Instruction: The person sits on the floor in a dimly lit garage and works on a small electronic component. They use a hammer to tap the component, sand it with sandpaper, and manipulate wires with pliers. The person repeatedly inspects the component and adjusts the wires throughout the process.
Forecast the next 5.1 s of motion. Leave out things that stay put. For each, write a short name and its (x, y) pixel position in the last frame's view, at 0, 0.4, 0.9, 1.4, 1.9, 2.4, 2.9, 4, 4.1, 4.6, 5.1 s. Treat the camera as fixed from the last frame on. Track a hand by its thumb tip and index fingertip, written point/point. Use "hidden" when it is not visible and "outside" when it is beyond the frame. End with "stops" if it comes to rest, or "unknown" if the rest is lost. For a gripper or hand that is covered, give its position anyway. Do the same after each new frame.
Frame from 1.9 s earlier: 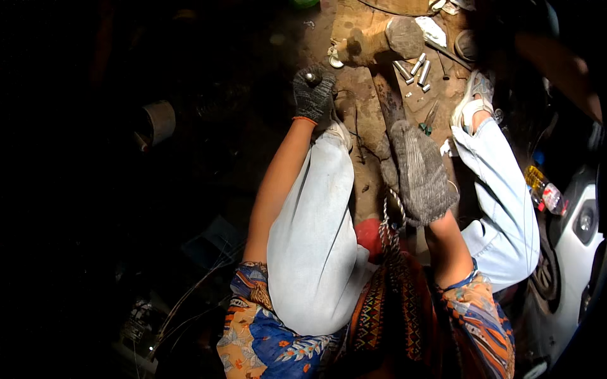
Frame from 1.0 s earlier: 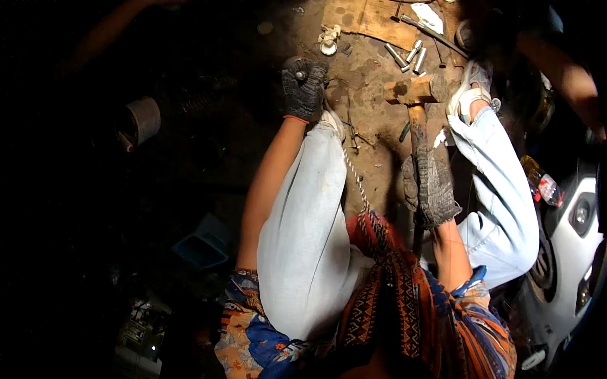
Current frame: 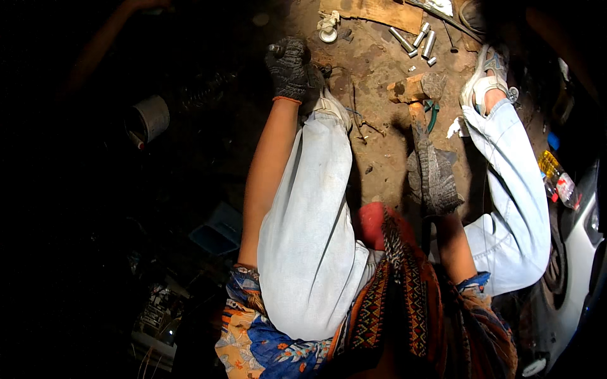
wooden-handled hammer: (416, 104) (91, 279) (226, 143) (407, 103) (413, 89) (377, 100) (263, 138) (403, 123) (408, 117) stops
metal-capped screwdriver: (276, 50) (291, 51) (316, 56) (289, 49) (292, 52) (306, 53) (329, 57) (281, 117) (286, 119) hidden hidden
small electrical component with wires: (322, 70) (322, 70) (322, 70) (322, 70) (322, 70) (322, 70) (322, 70) (322, 70) (322, 70) (355, 44) (390, 66)
left hand: (297, 41)/(298, 45) (310, 43)/(308, 47) (330, 56)/(326, 50) (299, 43)/(303, 50) (303, 45)/(304, 53) (320, 49)/(319, 55) (322, 40)/(323, 28) (303, 74)/(301, 70) (309, 90)/(303, 85) (284, 118)/(268, 109) (385, 80)/(373, 46)
right hand: (413, 168)/(417, 146) (382, 140)/(376, 105) (400, 137)/(392, 114) (443, 159)/(442, 134) (432, 161)/(433, 132) (426, 149)/(423, 125) (378, 123)/(367, 97) (413, 134)/(418, 134) (398, 113)/(406, 106) (373, 62)/(368, 56) (424, 93)/(404, 77)

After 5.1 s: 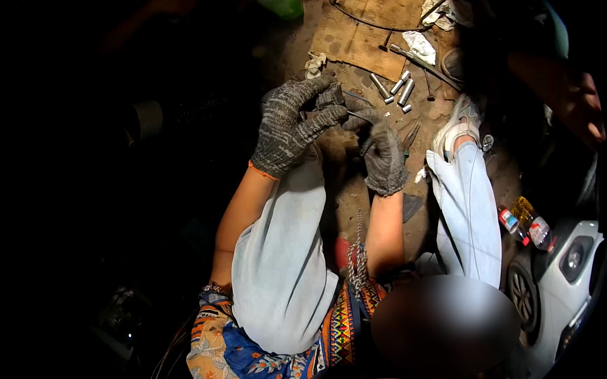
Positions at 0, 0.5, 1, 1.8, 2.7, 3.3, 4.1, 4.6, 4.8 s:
metal-capped screwdriver: hidden hidden hidden hidden hidden hidden hidden (219, 112) (260, 122)
small electrical component with wires: (330, 98) (350, 132) (347, 134) (334, 132) (325, 107) (309, 112) (317, 125) stops
left hand: (337, 112)/(331, 83) (347, 142)/(348, 116) (331, 144)/(336, 124) (345, 147)/(339, 121) (304, 92)/(310, 75) (251, 106)/(247, 98) (257, 157)/(252, 151) (230, 113)/(225, 103) (282, 120)/(280, 106)
right hand: (372, 125)/(358, 111) (360, 123)/(357, 116) (386, 117)/(353, 113) (354, 120)/(346, 111) (335, 102)/(340, 103) (314, 108)/(320, 110) (315, 119)/(322, 115) (318, 126)/(326, 128) (314, 127)/(324, 128)

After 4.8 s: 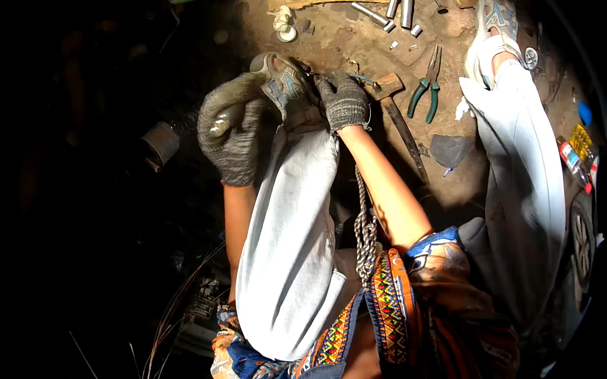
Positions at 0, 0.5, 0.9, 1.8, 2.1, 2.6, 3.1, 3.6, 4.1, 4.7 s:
wooden-handled hammer: (389, 103) (389, 103) (389, 103) (375, 92) (373, 91) (371, 91) (369, 89) (345, 145) (328, 166) (322, 199)
metal-capped screwdriver: (230, 117) (261, 98) (274, 98) (254, 105) (252, 105) (275, 95) (299, 83) (301, 90) (293, 111) (296, 99)
small electrical component with wires: (314, 76) (304, 76) (301, 73) (290, 74) stops
left hand: (256, 102)/(243, 88) (277, 97)/(270, 84) (286, 90)/(284, 78) (271, 94)/(271, 84) (270, 93)/(270, 83) (287, 85)/(289, 75) (304, 80)/(308, 63) (299, 85)/(306, 68) (299, 101)/(304, 83) (296, 92)/(302, 76)
right hand: (321, 81)/(336, 77) (316, 83)/(322, 75) (323, 88)/(329, 77) (379, 105)/(394, 103) (379, 105)/(395, 102) (386, 123)/(397, 113) (387, 133)/(392, 136) (371, 195)/(368, 189) (368, 197)/(369, 175) (362, 199)/(361, 186)

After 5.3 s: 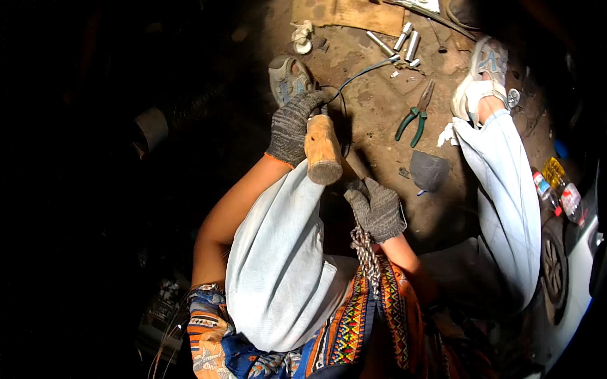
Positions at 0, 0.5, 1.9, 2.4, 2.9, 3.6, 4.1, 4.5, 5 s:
wooden-handled hammer: (328, 154) (345, 189) (350, 188) (391, 136) stops
metal-capped screwdriver: (317, 111) (318, 123) (309, 112) (317, 138) (332, 145) (304, 86) (306, 74) stops
small electrical component with wires: (335, 97) (335, 97) (335, 97) (335, 97) (335, 97) (319, 83) (326, 100) (326, 94) (328, 89)
left hand: (319, 115)/(324, 100) (321, 112)/(331, 97) (317, 109)/(322, 95) (336, 135)/(338, 126) (339, 156)/(342, 146) (316, 95)/(305, 79) (318, 110)/(324, 87) (322, 106)/(332, 89) (320, 123)/(327, 98)
right hand: (346, 204)/(361, 193) (353, 213)/(369, 195) (359, 197)/(367, 184) (393, 175)/(392, 169) (349, 110)/(357, 105) (345, 107)/(351, 102) (341, 109)/(344, 92) (340, 111)/(345, 96) (337, 105)/(344, 96)

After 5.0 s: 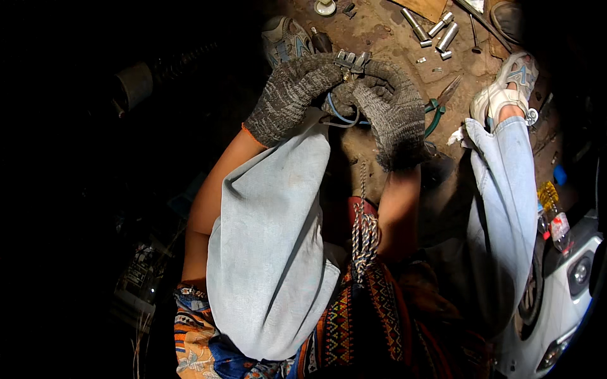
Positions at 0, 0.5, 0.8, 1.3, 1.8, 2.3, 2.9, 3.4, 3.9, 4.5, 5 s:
small electrical component with wires: (352, 63) (339, 60) (290, 55) (332, 37) (396, 72) (371, 89) (386, 83) (399, 117) (399, 120) (407, 162) (395, 156)
gray sandpaper sheet: (436, 172) (436, 172) (436, 172) (436, 172) (440, 134) (427, 118) (412, 158) (405, 189) (387, 226) (413, 228) (405, 228)
left hand: (330, 100)/(346, 74) (335, 62)/(346, 56) (276, 40)/(296, 38) (324, 44)/(328, 53) (397, 105)/(401, 91) (371, 103)/(379, 107) (381, 104)/(389, 91) (400, 131)/(413, 125) (393, 154)/(396, 135) (398, 189)/(399, 173) (388, 183)/(393, 165)
right hand: (356, 84)/(364, 74) (332, 84)/(341, 71) (303, 111)/(307, 98) (418, 119)/(424, 112) (441, 130)/(442, 138) (432, 123)/(435, 130) (413, 158)/(423, 132) (398, 171)/(415, 148) (387, 199)/(398, 195) (416, 182)/(431, 169) (402, 184)/(425, 168)

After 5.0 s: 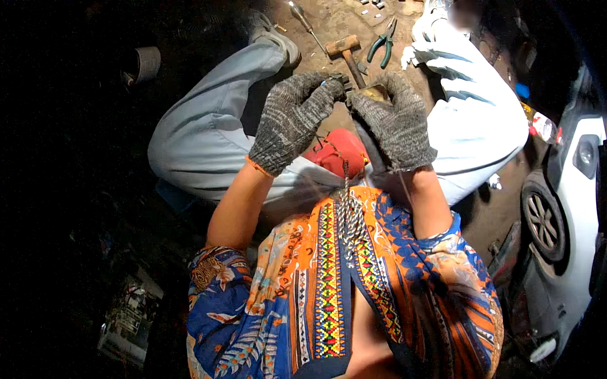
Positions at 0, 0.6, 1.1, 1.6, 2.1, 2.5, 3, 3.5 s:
small electrical component with wires: (342, 85) (347, 76) (336, 92) (338, 103) (333, 107) (335, 93) (340, 100) (339, 100)
gray sandpaper sheet: (369, 118) (378, 100) (360, 117) (357, 126) (353, 126) (371, 129) (365, 134) (364, 131)
left hand: (336, 91)/(339, 82) (332, 79)/(339, 74) (330, 100)/(332, 92) (329, 111)/(330, 105) (325, 114)/(329, 106) (307, 98)/(318, 98) (315, 119)/(326, 97) (322, 110)/(326, 102)
right hand: (354, 97)/(374, 77) (365, 90)/(367, 69) (340, 105)/(357, 77) (341, 109)/(352, 83) (336, 107)/(360, 79) (359, 106)/(372, 85) (357, 115)/(371, 81) (360, 111)/(369, 88)

